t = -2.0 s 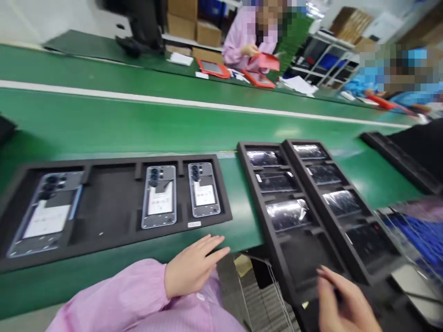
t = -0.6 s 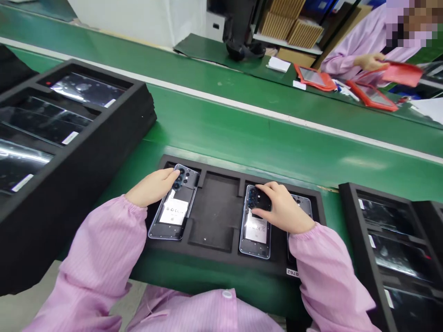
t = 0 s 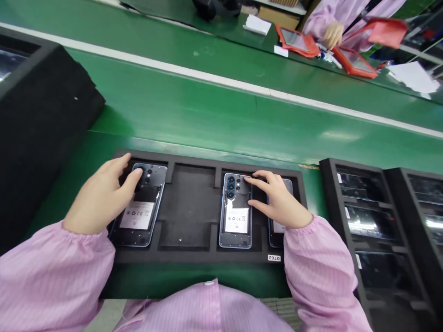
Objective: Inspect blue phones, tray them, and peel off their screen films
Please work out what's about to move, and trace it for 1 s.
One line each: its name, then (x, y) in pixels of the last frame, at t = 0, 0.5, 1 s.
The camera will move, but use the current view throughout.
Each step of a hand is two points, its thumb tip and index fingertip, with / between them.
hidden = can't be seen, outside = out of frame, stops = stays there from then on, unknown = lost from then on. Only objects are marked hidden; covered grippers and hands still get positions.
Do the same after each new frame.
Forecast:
black foam tray: (209, 209) (209, 209) (220, 205)
blue phone: (141, 206) (141, 179) (153, 209)
blue phone: (278, 221) (278, 221) (289, 208)
left hand: (140, 167)/(134, 156) (194, 171)/(191, 148) (185, 159)/(180, 152)
right hand: (250, 199)/(245, 179) (297, 177)/(301, 169) (310, 182)/(310, 170)

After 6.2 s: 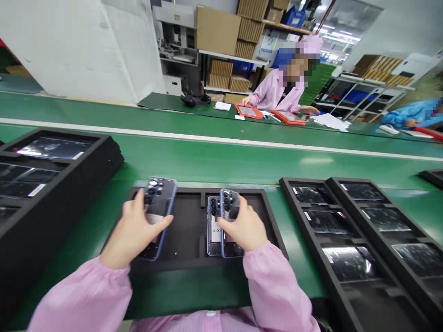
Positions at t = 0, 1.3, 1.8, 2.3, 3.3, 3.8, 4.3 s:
blue phone: (156, 217) (180, 226) (199, 237) (183, 216) (181, 229) (182, 232) (181, 227)
blue phone: (214, 227) (189, 224) (213, 229) (199, 215) (200, 234) (201, 239) (199, 233)
blue phone: (231, 222) (192, 225) (211, 225) (195, 213) (191, 226) (192, 228) (192, 223)
left hand: (170, 212)/(143, 190) (175, 229)/(177, 204) (189, 276)/(208, 241) (194, 248)/(169, 183) (198, 267)/(181, 193) (196, 276)/(185, 201) (195, 266)/(185, 198)
right hand: (225, 217)/(241, 198) (180, 222)/(199, 191) (190, 205)/(190, 216) (194, 204)/(195, 211) (175, 253)/(176, 200) (174, 256)/(178, 200) (174, 251)/(179, 196)

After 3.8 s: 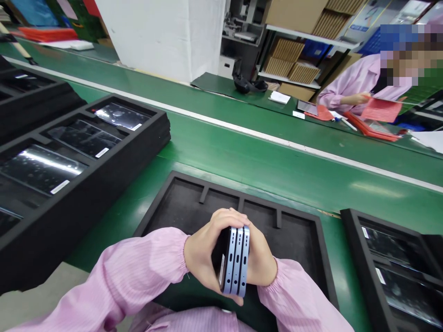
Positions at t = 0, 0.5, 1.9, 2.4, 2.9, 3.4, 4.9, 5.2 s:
blue phone: (230, 260) (230, 252) (229, 267) (229, 262) (230, 256) (224, 257) (218, 240) (218, 240)
blue phone: (237, 261) (237, 253) (237, 268) (238, 263) (237, 257) (231, 259) (226, 242) (227, 242)
blue phone: (244, 262) (244, 254) (244, 269) (245, 264) (244, 260) (238, 261) (234, 244) (234, 244)
left hand: outside/(246, 226) (242, 319)/(245, 221) (240, 328)/(246, 234) (243, 318)/(247, 228) (244, 310)/(236, 204) (239, 283)/(245, 230) (235, 205)/(241, 198) (225, 225)/(241, 199)
right hand: (211, 279)/(229, 213) (213, 275)/(231, 210) (212, 286)/(230, 218) (213, 270)/(229, 215) (212, 271)/(228, 213) (223, 243)/(229, 216) (226, 228)/(236, 193) (237, 231)/(239, 194)

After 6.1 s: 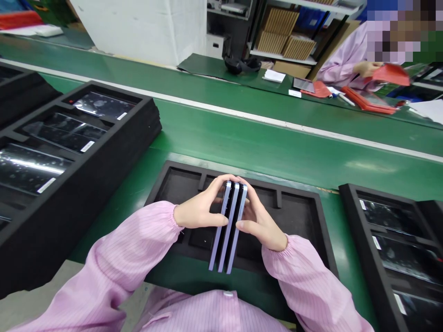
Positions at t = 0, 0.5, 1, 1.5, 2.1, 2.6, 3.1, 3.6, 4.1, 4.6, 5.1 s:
blue phone: (220, 225) (221, 225) (222, 227) (220, 226) (222, 226) (224, 231) (227, 237) (227, 227) (226, 231) (228, 234) (224, 224)
blue phone: (228, 227) (230, 227) (231, 228) (229, 227) (231, 228) (234, 232) (238, 238) (237, 228) (237, 233) (239, 236) (231, 222)
blue phone: (237, 229) (238, 229) (240, 230) (238, 229) (240, 230) (242, 235) (249, 240) (247, 231) (247, 235) (248, 239) (239, 220)
left hand: (229, 224)/(239, 181) (232, 226)/(238, 183) (227, 210)/(239, 184) (237, 207)/(237, 185) (232, 217)/(240, 184) (240, 226)/(244, 179) (235, 282)/(238, 190) (242, 271)/(247, 199) (241, 271)/(246, 204) (241, 274)/(248, 206) (245, 279)/(248, 270)
right hand: (234, 224)/(237, 178) (234, 224)/(236, 178) (240, 207)/(238, 181) (238, 209)/(238, 179) (238, 216)/(238, 180) (231, 227)/(241, 185) (221, 254)/(257, 199) (219, 247)/(244, 190) (220, 251)/(244, 194) (221, 250)/(248, 196) (247, 235)/(244, 181)

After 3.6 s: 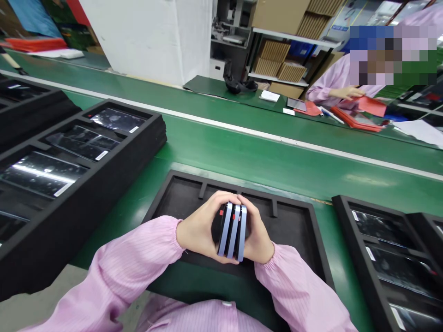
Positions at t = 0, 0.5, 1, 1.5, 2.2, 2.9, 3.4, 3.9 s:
blue phone: (225, 230) (224, 234) (225, 236) (222, 227) (234, 230) (216, 224) (216, 226) (224, 236)
blue phone: (234, 231) (234, 236) (235, 238) (229, 225) (239, 230) (222, 225) (222, 226) (231, 236)
blue phone: (242, 233) (242, 238) (243, 241) (235, 223) (244, 230) (229, 226) (229, 227) (237, 238)
left hand: (238, 271)/(242, 205) (237, 272)/(242, 209) (237, 275)/(244, 210) (240, 277)/(243, 269) (224, 295)/(247, 289) (229, 185)/(234, 187) (226, 180)/(236, 187) (230, 278)/(245, 207)
right hand: (217, 250)/(240, 197) (218, 253)/(240, 200) (219, 252)/(243, 202) (243, 239)/(241, 190) (226, 213)/(228, 181) (225, 199)/(226, 185) (211, 222)/(226, 185) (211, 237)/(239, 191)

